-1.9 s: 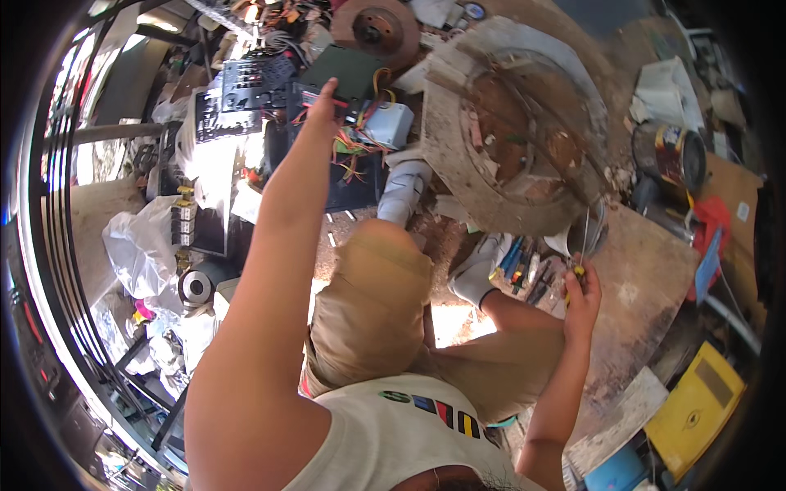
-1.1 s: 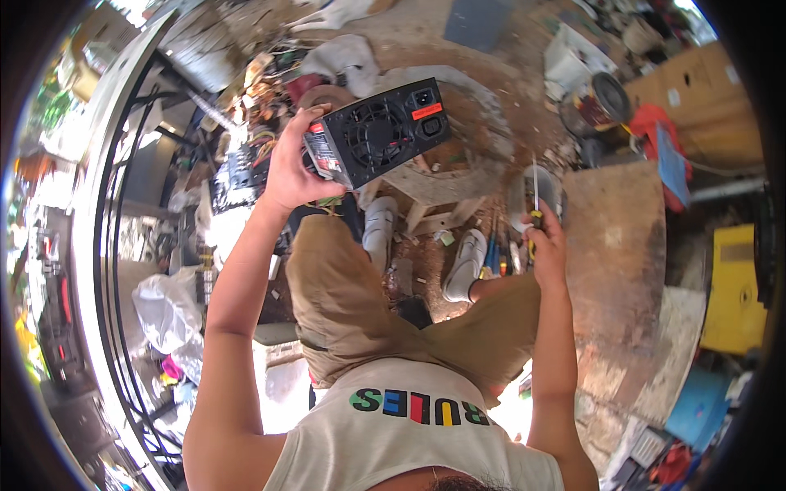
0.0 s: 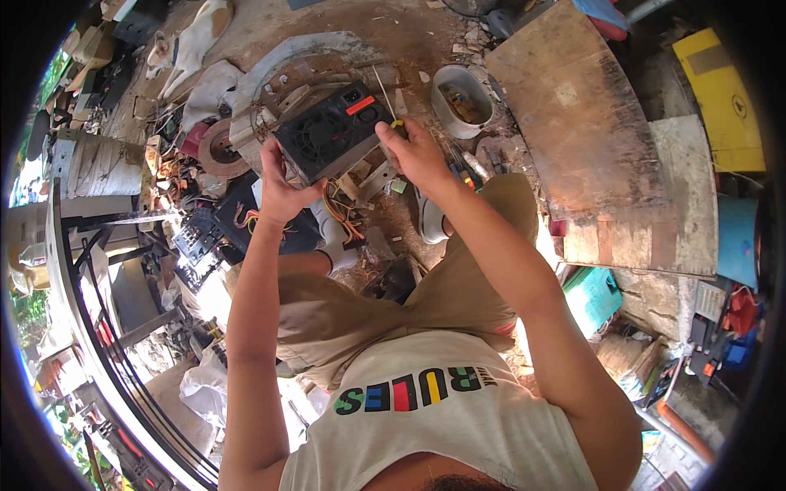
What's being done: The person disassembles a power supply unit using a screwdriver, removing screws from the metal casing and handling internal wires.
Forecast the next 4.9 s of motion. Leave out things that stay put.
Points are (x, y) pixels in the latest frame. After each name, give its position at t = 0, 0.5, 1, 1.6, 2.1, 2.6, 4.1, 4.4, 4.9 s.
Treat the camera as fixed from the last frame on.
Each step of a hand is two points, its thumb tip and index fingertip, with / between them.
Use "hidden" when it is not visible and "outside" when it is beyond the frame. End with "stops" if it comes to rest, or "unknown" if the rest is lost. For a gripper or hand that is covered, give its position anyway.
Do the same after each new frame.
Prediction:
black power supply unit: (329, 133) (342, 147) (339, 146) (341, 145) (342, 144) stops
yellow and black screwdriver: (394, 119) (396, 126) (450, 97) (401, 93) (368, 99) (352, 92) stops
left hand: (323, 179)/(287, 137) (335, 183)/(291, 131) (339, 182)/(294, 134) (338, 179)/(294, 133) (339, 177)/(296, 131) (340, 175)/(297, 130) stops
right hand: (379, 125)/(382, 133) (376, 137)/(392, 132) (472, 112)/(466, 88) (429, 91)/(422, 75) (387, 92)/(385, 79) (359, 80)/(367, 66) (365, 80)/(367, 68) (361, 77)/(363, 66) (363, 82)/(396, 77)

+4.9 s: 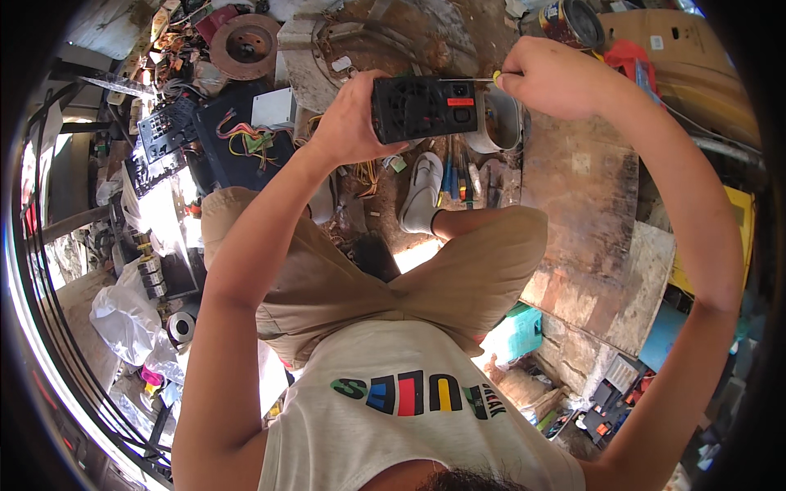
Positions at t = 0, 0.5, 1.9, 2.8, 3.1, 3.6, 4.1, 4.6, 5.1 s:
black power supply unit: (424, 108) (427, 108) (431, 112) (303, 114) (291, 110) (285, 109) (297, 117) (382, 122) (389, 120)
yellow and black screwdriver: (495, 79) (472, 51) (502, 68) (447, 204) stops
left hand: (399, 139)/(386, 71) (410, 141)/(391, 72) (411, 145)/(396, 79) (282, 167)/(282, 144) (269, 166)/(262, 159) (267, 166)/(255, 161) (271, 178)/(282, 143) (372, 169)/(343, 88) (381, 165)/(356, 86)
right hand: (506, 80)/(532, 96) (491, 53)/(482, 35) (525, 69)/(527, 63) (441, 215)/(445, 215) (421, 223)/(426, 223) (443, 205)/(448, 209) (460, 193)/(449, 187) (454, 196)/(450, 192) (462, 200)/(452, 191)

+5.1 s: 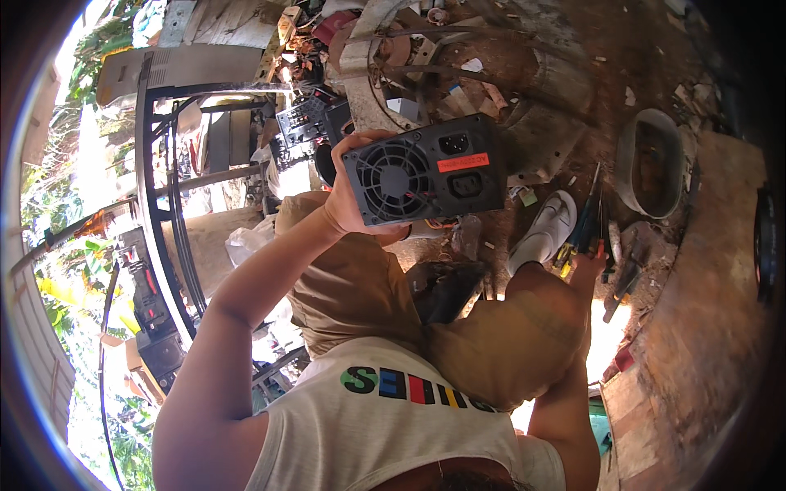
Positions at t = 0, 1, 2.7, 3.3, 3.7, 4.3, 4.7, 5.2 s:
black power supply unit: (424, 169) (458, 160) stops
orange-handled screwdriver: (601, 243) (230, 294) (267, 180) (259, 192) (248, 212) (257, 217) (408, 131) (323, 115)
left hand: (413, 221)/(367, 136) (443, 202)/(407, 119) stops
right hand: (608, 255)/(601, 242) (468, 193)/(523, 131) (421, 108)/(413, 60) (412, 118)/(412, 72) (419, 124)/(377, 91) (447, 148)/(417, 75) (549, 105)/(583, 74) (443, 76)/(492, 75)

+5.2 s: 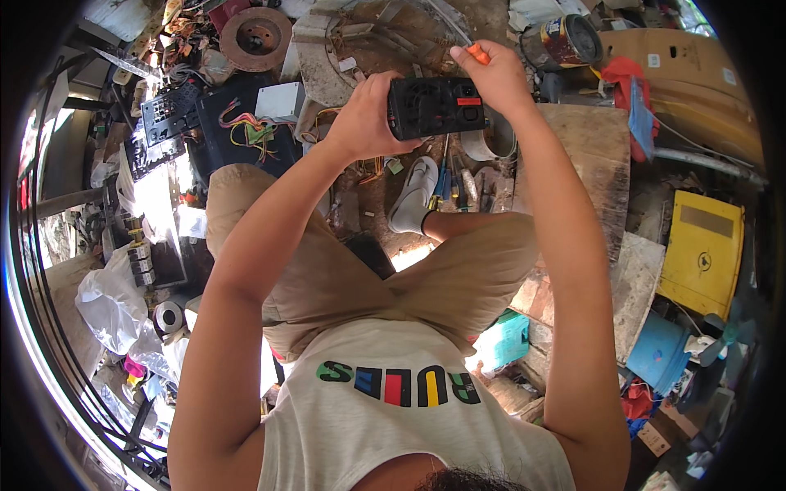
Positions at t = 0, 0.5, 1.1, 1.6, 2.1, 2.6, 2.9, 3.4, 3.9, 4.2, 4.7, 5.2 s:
orange-handled screwdriver: (470, 47) (458, 68) (467, 83) (460, 75) (452, 62) (450, 68) (449, 71) (444, 70) (450, 67) (488, 63) (447, 48) (483, 154)
right hand: (448, 54)/(465, 61) (456, 80)/(458, 60) (486, 91)/(477, 73) (464, 76)/(478, 82) (456, 61)/(447, 39) (466, 67)/(472, 50) (469, 72)/(470, 56) (468, 78)/(453, 51) (481, 66)/(466, 46) (488, 86)/(485, 70) (424, 54)/(443, 50) (500, 168)/(490, 143)

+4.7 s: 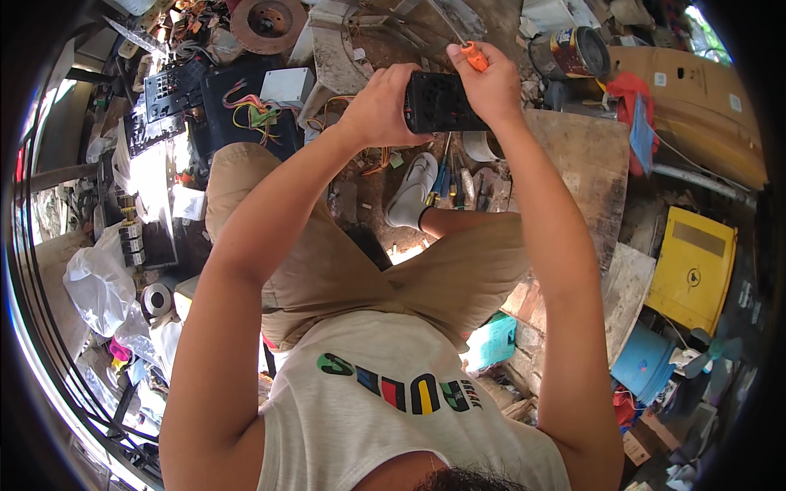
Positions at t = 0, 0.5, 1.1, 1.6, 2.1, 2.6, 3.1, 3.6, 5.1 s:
orange-handled screwdriver: (468, 49) (496, 156) (484, 143) (465, 129) (461, 132) (469, 131) (481, 130) (530, 137) (511, 127)
right hand: (445, 52)/(462, 50) (512, 170)/(504, 146) (508, 163)/(493, 146) (500, 148)/(486, 130) (494, 152)/(491, 135) (488, 139)/(493, 125) (496, 140)/(498, 128) (544, 149)/(542, 127) (514, 131)/(527, 119)

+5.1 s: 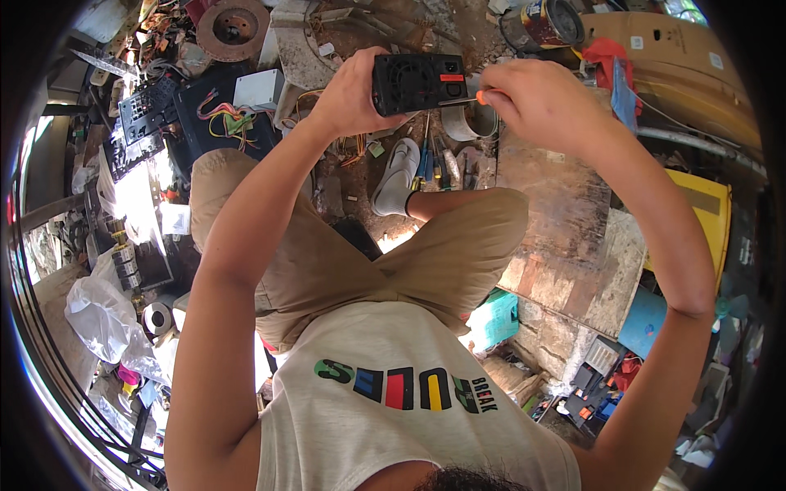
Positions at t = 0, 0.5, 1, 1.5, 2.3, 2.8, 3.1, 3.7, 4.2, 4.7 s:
black power supply unit: (420, 83) (421, 83) (419, 82) (419, 82) (418, 86) (406, 86) (425, 110) (412, 103) (390, 71) (396, 64)
orange-handled screwdriver: (480, 98) (474, 98) (494, 102) (494, 98) (520, 121) (476, 167) (457, 140) (441, 122) (489, 141) (493, 132)
left hand: (400, 112)/(387, 52) (401, 113)/(388, 51) (401, 112)/(390, 51) (401, 111)/(390, 51) (389, 115)/(376, 49) (390, 115)/(403, 43) (388, 133)/(434, 64) (382, 129)/(429, 61) (354, 83)/(349, 29) (299, 57)/(343, 40)
right hand: (484, 102)/(496, 89) (496, 103)/(483, 88) (509, 100)/(511, 73) (507, 102)/(506, 63) (522, 133)/(523, 116) (469, 172)/(467, 159) (437, 135)/(432, 140) (431, 131)/(433, 126) (472, 140)/(460, 129) (414, 164)/(471, 106)

